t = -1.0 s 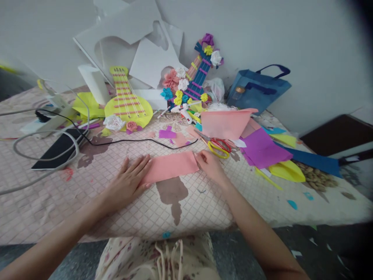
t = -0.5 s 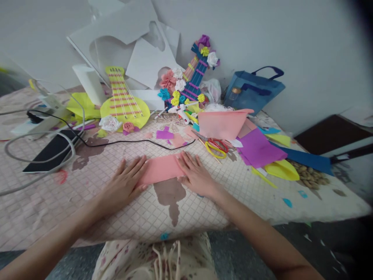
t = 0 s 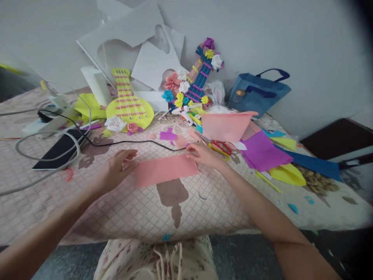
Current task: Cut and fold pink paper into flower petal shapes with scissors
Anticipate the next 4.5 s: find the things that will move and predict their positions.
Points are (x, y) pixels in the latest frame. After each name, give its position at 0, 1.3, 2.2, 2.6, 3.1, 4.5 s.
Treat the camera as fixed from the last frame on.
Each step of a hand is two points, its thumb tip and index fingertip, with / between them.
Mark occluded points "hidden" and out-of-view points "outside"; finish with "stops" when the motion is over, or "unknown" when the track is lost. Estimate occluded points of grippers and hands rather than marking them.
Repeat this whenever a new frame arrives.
pink paper strip: (166, 170) (173, 160) (160, 152) (163, 172) (166, 169) (158, 166)
scissors with red and yellow handles: (217, 147) (217, 147) (217, 147) (217, 147) (217, 147) (210, 169)
left hand: (137, 164)/(137, 153) (160, 134)/(157, 137) (163, 137)/(162, 140) (158, 169)/(159, 169) (177, 147)/(177, 149) (163, 142)/(166, 143)
right hand: (189, 155)/(188, 153) (166, 155)/(178, 152) (185, 131)/(186, 138) (185, 141)/(187, 144) (196, 142)/(196, 143) (224, 174)/(204, 181)

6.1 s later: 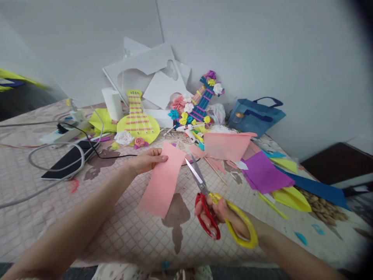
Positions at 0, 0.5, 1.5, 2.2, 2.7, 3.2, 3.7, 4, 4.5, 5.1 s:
pink paper strip: (163, 180) (163, 180) (163, 179) (156, 181) (154, 185) (156, 188) (154, 191) stops
scissors with red and yellow handles: (210, 201) (211, 200) (220, 210) (204, 229) (200, 233) stops
left hand: (167, 159)/(170, 160) (169, 161)/(170, 162) (170, 166)/(170, 167) (163, 172)/(160, 172) (160, 182)/(169, 176) (164, 183)/(178, 167) (150, 189)/(159, 182) (155, 188)/(159, 185) (154, 193)/(160, 191) (150, 195)/(159, 191)
right hand: (223, 200)/(198, 213) (225, 200)/(199, 215) (230, 203)/(208, 231) (220, 213)/(190, 254) (213, 218)/(184, 257) (214, 218)/(189, 259) (210, 216)/(182, 255) (211, 218)/(185, 256) (211, 219)/(184, 258) (211, 220)/(189, 261)

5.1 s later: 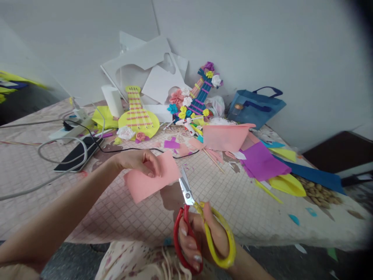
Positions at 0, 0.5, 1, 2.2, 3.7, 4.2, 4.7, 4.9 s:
pink paper strip: (152, 179) (152, 179) (152, 179) (153, 182) (156, 187) (155, 189) stops
left hand: (151, 181)/(159, 178) (149, 182)/(158, 177) (151, 182)/(159, 178) (155, 182)/(160, 182) (157, 189)/(163, 188) (155, 191)/(163, 192) (156, 194)/(164, 194) (155, 194)/(163, 194)
right hand: (206, 200)/(186, 233) (207, 203)/(192, 237) (205, 199)/(184, 237) (208, 196)/(187, 236) (207, 194)/(189, 229) (206, 194)/(186, 230) (204, 193)/(189, 227) (204, 194)/(191, 227)

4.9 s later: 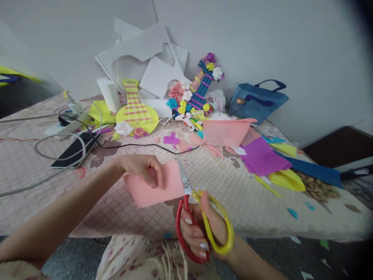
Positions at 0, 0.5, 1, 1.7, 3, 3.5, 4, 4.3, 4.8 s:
pink paper strip: (155, 186) (152, 180) (164, 140) (172, 154) (179, 183) (185, 183) (178, 153) stops
scissors with red and yellow handles: (193, 200) (206, 174) (205, 148) (213, 149) stops
left hand: (155, 190)/(163, 190) (152, 180)/(158, 178) (166, 132)/(169, 128) unknown
right hand: (204, 189)/(191, 223) (204, 174)/(201, 184) (201, 150)/(201, 146) (178, 152)/(182, 155) (180, 150)/(174, 155) (175, 163)/(178, 162) (188, 147)/(191, 148) (193, 142)/(188, 145) (186, 146)/(189, 150)

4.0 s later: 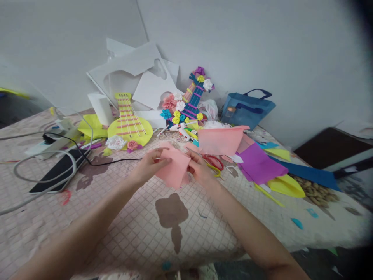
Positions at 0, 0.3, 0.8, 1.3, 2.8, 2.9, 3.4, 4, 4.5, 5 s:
right hand: (184, 160)/(187, 161) (189, 154)/(183, 158) (182, 159)/(185, 162) (182, 160)/(182, 160) (184, 161)/(184, 157) (183, 160)/(183, 158) (183, 158)/(185, 161) (183, 159)/(186, 164) (186, 157)/(189, 162) (187, 156)/(190, 164)

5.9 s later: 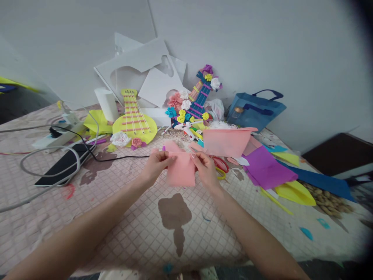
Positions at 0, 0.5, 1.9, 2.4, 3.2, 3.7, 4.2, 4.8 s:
pink paper strip: (181, 170) (182, 171) (175, 173) (160, 188) (154, 188) (155, 187) stops
left hand: (177, 158)/(173, 161) (175, 156)/(172, 160) (170, 160)/(166, 164) (150, 179)/(148, 182) (148, 180)/(147, 182) stops
right hand: (194, 156)/(195, 163) (193, 156)/(193, 163) (180, 174)/(181, 169) (173, 184)/(172, 176) (154, 207)/(154, 180) (159, 217)/(160, 185) (171, 204)/(171, 175) (175, 228)/(167, 198)

